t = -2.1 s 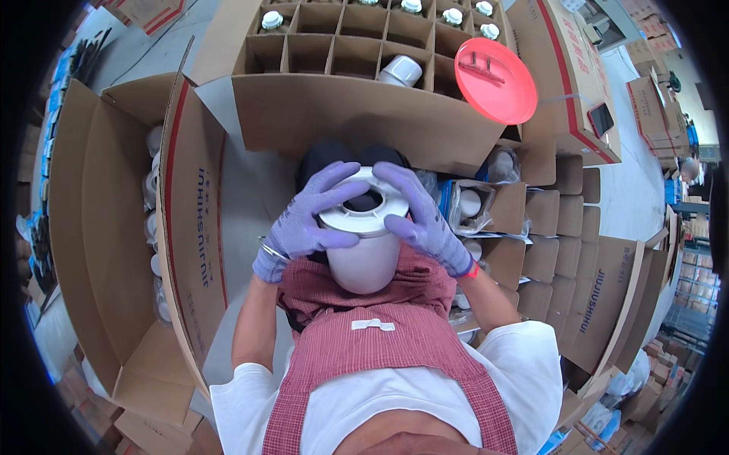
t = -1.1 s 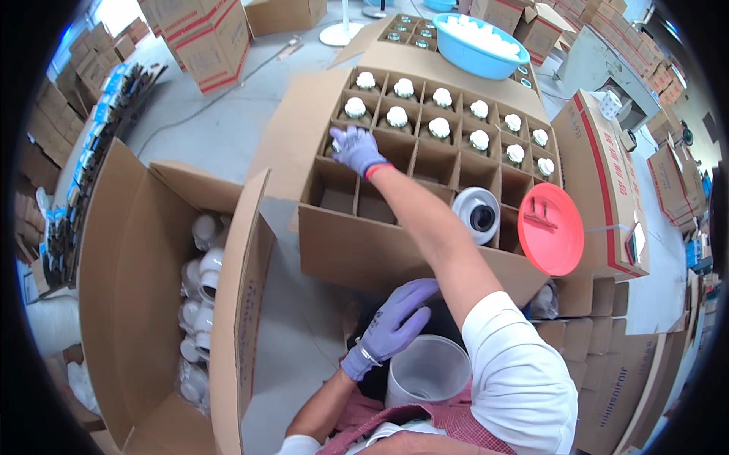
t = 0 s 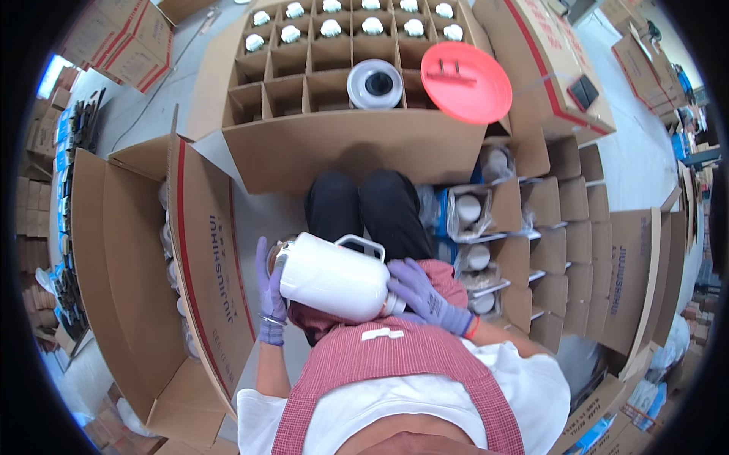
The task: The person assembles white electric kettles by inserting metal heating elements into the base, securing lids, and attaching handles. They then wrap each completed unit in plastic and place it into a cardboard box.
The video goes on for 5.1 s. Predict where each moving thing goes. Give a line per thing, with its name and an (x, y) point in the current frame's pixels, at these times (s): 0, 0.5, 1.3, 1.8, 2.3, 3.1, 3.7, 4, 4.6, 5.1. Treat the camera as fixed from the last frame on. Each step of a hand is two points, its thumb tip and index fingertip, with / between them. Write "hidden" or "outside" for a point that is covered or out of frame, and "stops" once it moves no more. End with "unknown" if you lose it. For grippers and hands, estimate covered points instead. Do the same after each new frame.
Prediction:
white kettle body with handle: (334, 278) (304, 242) (304, 201) (354, 254) (350, 256) (367, 271) (365, 313) (396, 238) (385, 219) (383, 215)
round white kettle base with black center: (375, 86) (375, 86) (375, 86) (387, 82) (348, 139) (377, 234) (406, 320) (457, 225) (452, 204) (441, 199)
shiny silver inner liner: (279, 259) hidden hidden (355, 230) (348, 237) hidden hidden hidden hidden hidden
left hand: (279, 266)/(268, 238) (283, 257)/(300, 238) (283, 223)/(283, 196) (350, 213)/(362, 194) (348, 177)/(342, 127) (330, 227)/(342, 204) (368, 270)/(375, 269) (358, 224)/(372, 212) (343, 210)/(365, 187) (334, 198)/(349, 182)
right hand: (397, 314)/(390, 277) (323, 260)/(300, 183) (348, 230)/(374, 145) (381, 90)/(368, 72) (365, 124)/(344, 136) (371, 230)/(355, 200) (408, 357)/(379, 334) (427, 216)/(429, 187) (423, 180)/(419, 150) (426, 178)/(406, 153)

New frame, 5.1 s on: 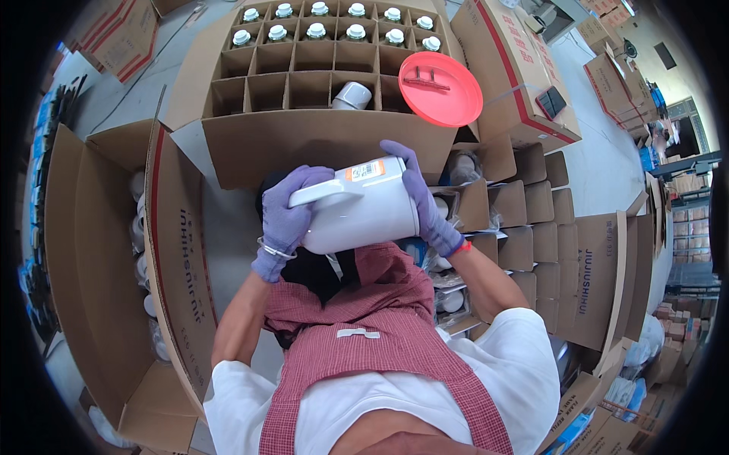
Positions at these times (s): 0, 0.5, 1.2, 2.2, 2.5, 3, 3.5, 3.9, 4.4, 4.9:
white kettle body with handle: (357, 208) (342, 226) (332, 248) (355, 254) (347, 253) (332, 267) (348, 254) (360, 254) (330, 248) (340, 254)
round white kettle base with black center: (411, 196) (391, 213) (335, 214) (355, 234) (347, 231) (330, 242) (349, 235) (366, 238) (331, 213) (347, 215)
red two-pronged wrench: (426, 83) (426, 83) (436, 77) (386, 205) (346, 203) (337, 238) (393, 214) (397, 231) (416, 86) (437, 104)
left hand: (312, 188)/(326, 173) (300, 188)/(313, 185) (284, 263)/(256, 221) (377, 275)/(347, 230) (366, 273)/(337, 227) (320, 292)/(304, 235) (368, 277)/(341, 238) (383, 277)/(373, 245) (317, 249)/(293, 192) (333, 275)/(315, 241)
right hand: (400, 172)/(380, 150) (381, 255)/(347, 171) (428, 82)/(430, 80) (365, 195)/(373, 213) (348, 224)/(356, 219) (348, 240)/(337, 218) (371, 204)/(382, 223) (384, 255)/(383, 236) (406, 93)/(415, 85) (343, 228)/(322, 202)

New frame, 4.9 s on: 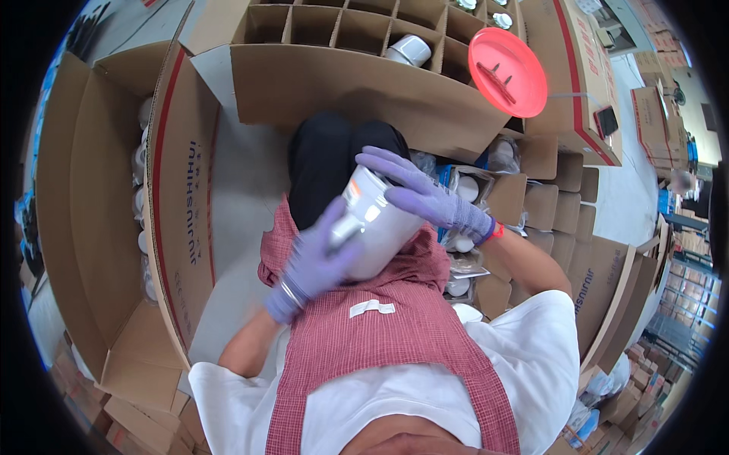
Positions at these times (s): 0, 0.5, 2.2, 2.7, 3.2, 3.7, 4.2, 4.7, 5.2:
white kettle body with handle: (374, 225) (360, 239) (319, 164) (342, 206) (346, 213) (353, 209) stops
round white kettle base with black center: (391, 182) (372, 191) (291, 113) (338, 170) (347, 177) (376, 166) stops
clear plastic bag: hidden hidden hidden (401, 166) (407, 177) (435, 102) (394, 40) (412, 88) (372, 163)
left hand: (359, 245)/(343, 202) (345, 253)/(323, 211) (252, 167)/(277, 176) (282, 108)/(293, 94) (392, 148)/(395, 142) (398, 108)/(393, 76) (347, 38)/(362, 40) (366, 85)/(371, 71) (293, 206)/(279, 169)
right hand: (385, 198)/(364, 161) (359, 223)/(341, 201) (440, 129)/(434, 127) (415, 176)/(417, 175) (407, 193)/(412, 190) (484, 55)/(456, 47) (385, 82)/(397, 46) (402, 80)/(388, 82) (390, 241)/(393, 233)

